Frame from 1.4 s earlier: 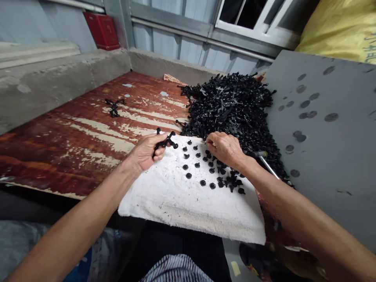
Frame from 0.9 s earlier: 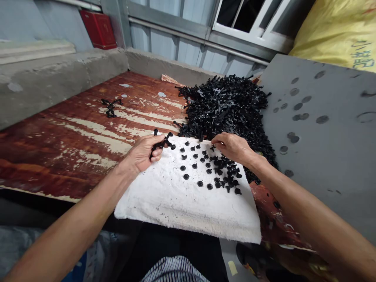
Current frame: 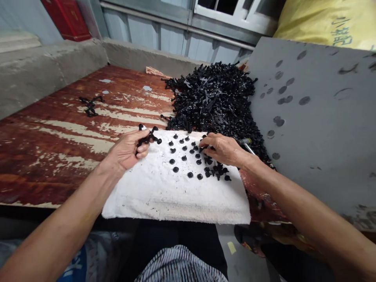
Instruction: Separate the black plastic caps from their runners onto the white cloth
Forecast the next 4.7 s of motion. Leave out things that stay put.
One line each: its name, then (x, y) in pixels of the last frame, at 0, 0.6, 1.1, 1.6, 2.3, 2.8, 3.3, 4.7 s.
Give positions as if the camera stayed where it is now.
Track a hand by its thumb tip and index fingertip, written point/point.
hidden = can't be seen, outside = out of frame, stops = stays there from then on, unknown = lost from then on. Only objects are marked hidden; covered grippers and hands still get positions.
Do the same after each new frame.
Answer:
right hand: (206, 148)/(200, 147) (198, 160)/(194, 165) (212, 162)/(203, 163) (213, 175)/(208, 176) (221, 177)/(212, 176) (211, 157)/(208, 159) (191, 168)/(190, 173) (177, 148)/(176, 151)

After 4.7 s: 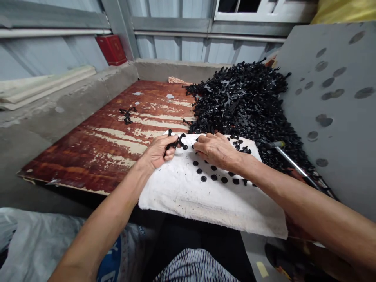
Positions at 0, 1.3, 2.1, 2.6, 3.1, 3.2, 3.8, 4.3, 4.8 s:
small mallet with yellow and black tips: hidden (284, 157) (291, 157) stops
branched black plastic runner: (176, 143) (174, 145) (179, 145) (180, 146) (183, 144) stops
left hand: (178, 137)/(176, 139) (181, 138)/(176, 142) (183, 138)/(179, 141) (188, 140)/(180, 143) (187, 140)/(182, 141) (187, 140)/(182, 141) (188, 139)/(185, 140) stops
right hand: (199, 150)/(198, 153) (286, 164)/(291, 169) (287, 165)/(286, 167) unknown

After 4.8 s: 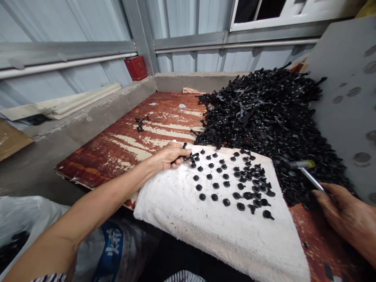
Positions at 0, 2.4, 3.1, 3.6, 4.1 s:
small mallet with yellow and black tips: (319, 186) (217, 164) (217, 161) (209, 160) (211, 158)
right hand: (314, 187)/(315, 193) (225, 173)/(209, 151) (222, 168)/(211, 148) (223, 172)/(207, 150) (222, 174)/(208, 150)

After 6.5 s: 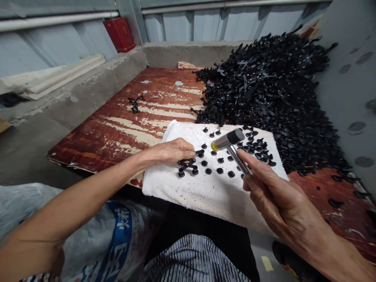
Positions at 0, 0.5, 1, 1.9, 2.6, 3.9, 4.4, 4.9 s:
small mallet with yellow and black tips: (246, 169) (219, 158) (218, 157) (223, 177) (249, 183) (247, 174) (230, 170) (235, 179)
branched black plastic runner: (189, 162) (187, 162) (188, 163) (188, 179) (193, 170) (194, 172) (194, 172) (194, 176)
left hand: (196, 158)/(185, 161) (194, 158)/(184, 161) (194, 158)/(184, 160) (200, 168)/(195, 179) (199, 168)/(192, 174) (201, 168)/(190, 176) (201, 168)/(188, 177) (198, 168)/(189, 173)
right hand: (248, 180)/(235, 152) (237, 176)/(216, 149) (234, 170)/(215, 146) (207, 179)/(216, 189) (239, 187)/(243, 200) (247, 185)/(235, 159) (246, 188)/(226, 157) (238, 188)/(229, 163)

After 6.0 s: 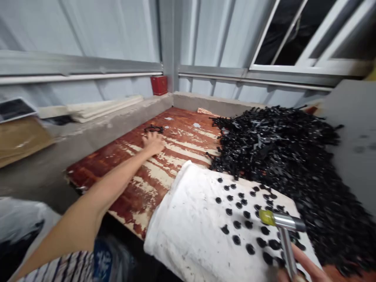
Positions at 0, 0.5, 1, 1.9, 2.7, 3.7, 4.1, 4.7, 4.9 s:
small mallet with yellow and black tips: hidden hidden (313, 272) outside outside outside outside stops
branched black plastic runner: hidden hidden (241, 126) outside outside (231, 269) (222, 236) (225, 234) (220, 236)
left hand: (164, 142)/(165, 140) (223, 152)/(223, 149) (239, 121)/(241, 121) (249, 250)/(252, 257) outside (236, 258)/(223, 271) (232, 230)/(219, 239) (237, 225)/(230, 234) (231, 231)/(222, 240)

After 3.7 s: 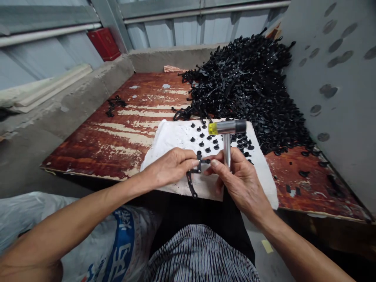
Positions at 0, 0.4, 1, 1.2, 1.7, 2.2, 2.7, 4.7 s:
small mallet with yellow and black tips: (227, 159) (242, 162) (241, 164) (242, 163) (241, 163) (241, 163) (240, 163) (212, 161)
branched black plastic runner: (194, 168) (189, 156) (194, 156) (190, 158) (186, 162) stops
left hand: (198, 162)/(191, 173) (196, 150)/(188, 159) (200, 146)/(198, 155) (196, 151)/(192, 160) (192, 156)/(185, 164) (190, 157)/(184, 165) stops
right hand: (210, 157)/(214, 162) (225, 160)/(230, 163) (224, 160)/(229, 164) (224, 160)/(230, 164) (222, 162)/(230, 164) (224, 161)/(230, 163) (222, 162)/(230, 164) (220, 179)/(209, 153)

